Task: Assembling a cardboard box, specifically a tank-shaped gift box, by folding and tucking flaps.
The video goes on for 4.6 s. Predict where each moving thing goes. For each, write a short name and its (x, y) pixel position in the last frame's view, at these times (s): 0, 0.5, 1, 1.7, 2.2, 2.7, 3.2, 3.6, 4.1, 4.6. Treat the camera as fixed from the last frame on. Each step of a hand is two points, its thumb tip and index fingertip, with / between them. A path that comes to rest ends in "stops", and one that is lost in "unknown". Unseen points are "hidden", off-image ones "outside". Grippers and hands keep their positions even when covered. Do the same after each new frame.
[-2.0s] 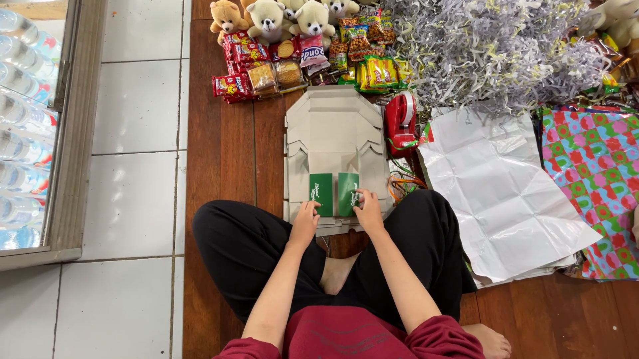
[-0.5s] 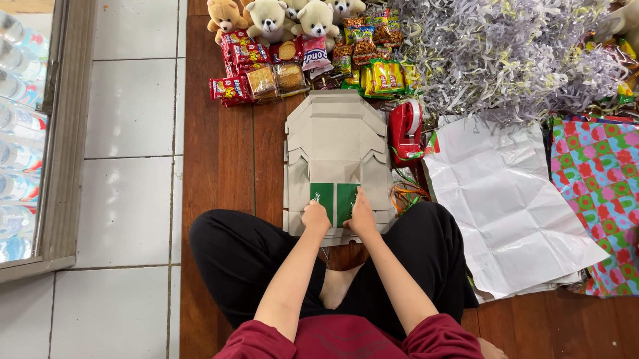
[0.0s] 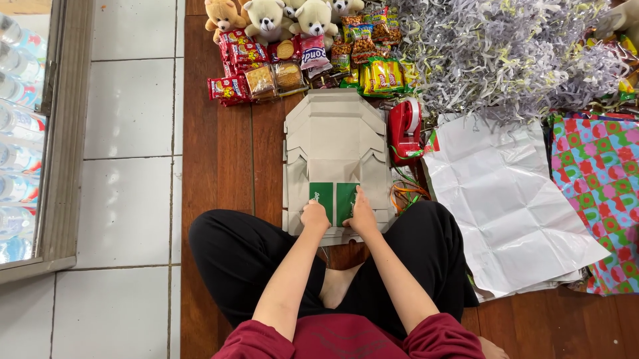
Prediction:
left hand: (330, 226)/(313, 208) (331, 225)/(313, 208) (332, 224)/(312, 207) (331, 223)/(313, 207) (330, 225)/(315, 207) (329, 225)/(318, 178) (320, 200)/(320, 184) (320, 201)/(319, 188) (320, 213)/(334, 180) (319, 206)/(338, 173)
right hand: (343, 224)/(359, 187) (343, 224)/(358, 187) (343, 223)/(359, 185) (343, 224)/(359, 185) (343, 223)/(359, 186) (345, 221)/(359, 188) (352, 195)/(368, 177) (349, 198)/(359, 176) (345, 199)/(357, 176) (343, 196)/(352, 165)

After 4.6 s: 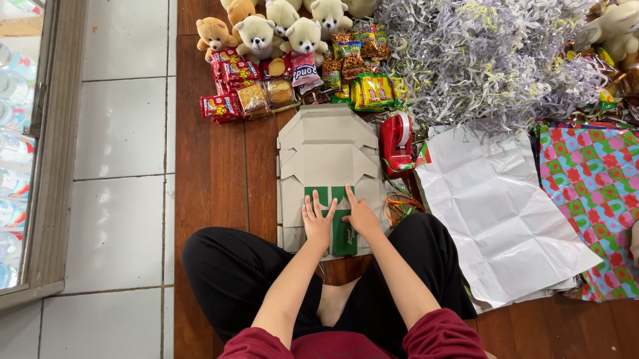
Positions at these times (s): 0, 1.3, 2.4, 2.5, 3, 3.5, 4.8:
left hand: (318, 229)/(336, 196) (311, 244)/(332, 200) (315, 236)/(334, 199) (316, 235)/(334, 199) (315, 239)/(333, 198) (314, 247)/(332, 199) (320, 235)/(334, 200)
right hand: (342, 218)/(349, 186) (342, 224)/(341, 184) (345, 215)/(345, 181) (345, 215)/(345, 177) (348, 216)/(346, 165) stops

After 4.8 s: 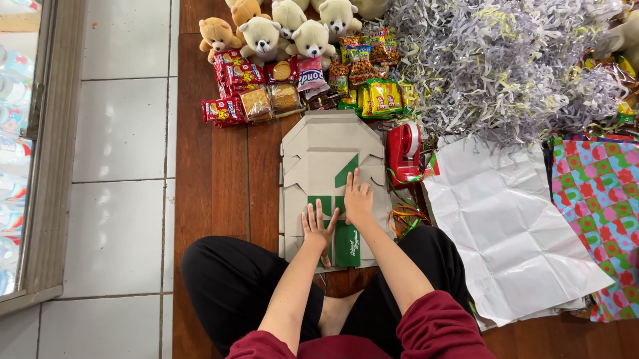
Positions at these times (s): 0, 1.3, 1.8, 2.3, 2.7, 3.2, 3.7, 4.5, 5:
left hand: (322, 244)/(339, 208) (334, 265)/(335, 209) (336, 267)/(337, 212) (293, 202)/(283, 195) (323, 191)/(297, 177) (343, 216)/(321, 191) stops
right hand: (351, 215)/(350, 173) (349, 223)/(363, 201) stops

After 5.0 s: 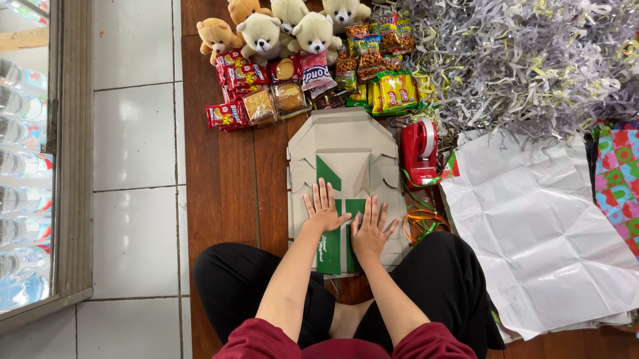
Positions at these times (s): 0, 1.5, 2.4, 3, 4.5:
green and grey cardboard box blank: (342, 214) (348, 218) (348, 232) (349, 219) (346, 218)
left hand: (350, 212)/(328, 185) (321, 207)/(316, 186) (311, 203)/(312, 201) (322, 226)/(313, 211) (332, 242)/(324, 214)
right hand: (358, 218)/(368, 199) (367, 218)/(382, 186) (375, 212)/(371, 201) (376, 206)/(373, 200) (349, 224)/(362, 200)

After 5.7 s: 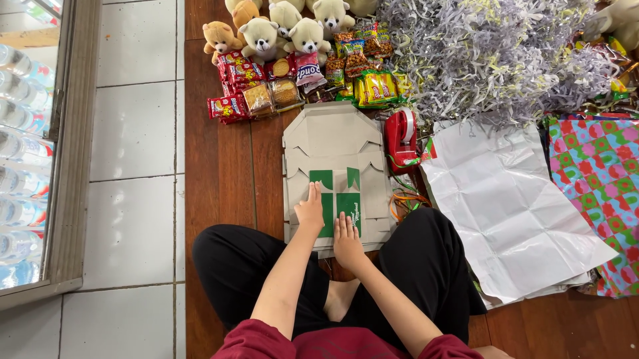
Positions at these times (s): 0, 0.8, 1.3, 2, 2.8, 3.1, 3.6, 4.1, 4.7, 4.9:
left hand: (320, 226)/(316, 185) (311, 216)/(316, 184) (316, 212)/(316, 185) (312, 212)/(317, 184) (312, 218)/(317, 185) (314, 211)/(317, 186) stops
right hand: (341, 240)/(337, 219) (326, 230)/(322, 205) (326, 231)/(322, 203) (324, 232)/(329, 214) (334, 209)/(352, 176) (334, 216)/(350, 177) stops

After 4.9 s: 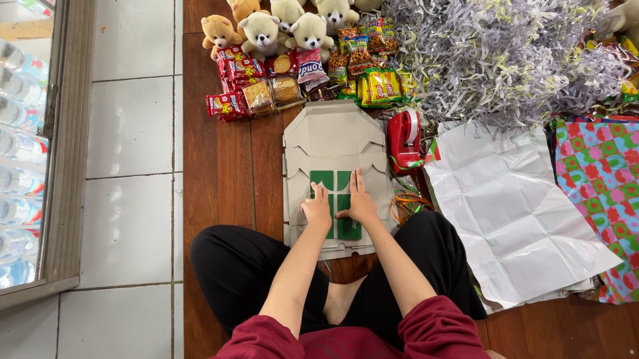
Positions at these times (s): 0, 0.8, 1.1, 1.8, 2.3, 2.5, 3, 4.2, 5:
left hand: (316, 212)/(320, 187) (314, 214)/(319, 189) (314, 214)/(319, 189) (313, 209)/(320, 183) (313, 200)/(318, 172) (314, 198)/(318, 171) (314, 197)/(319, 171) (324, 227)/(310, 212) (322, 244)/(315, 224)
right hand: (336, 218)/(354, 173) (337, 218)/(354, 173) (336, 218)/(354, 174) (337, 217)/(354, 175) (336, 215)/(354, 176) (336, 215)/(353, 176) (336, 214)/(354, 178) (353, 220)/(359, 198) (361, 233)/(367, 216)

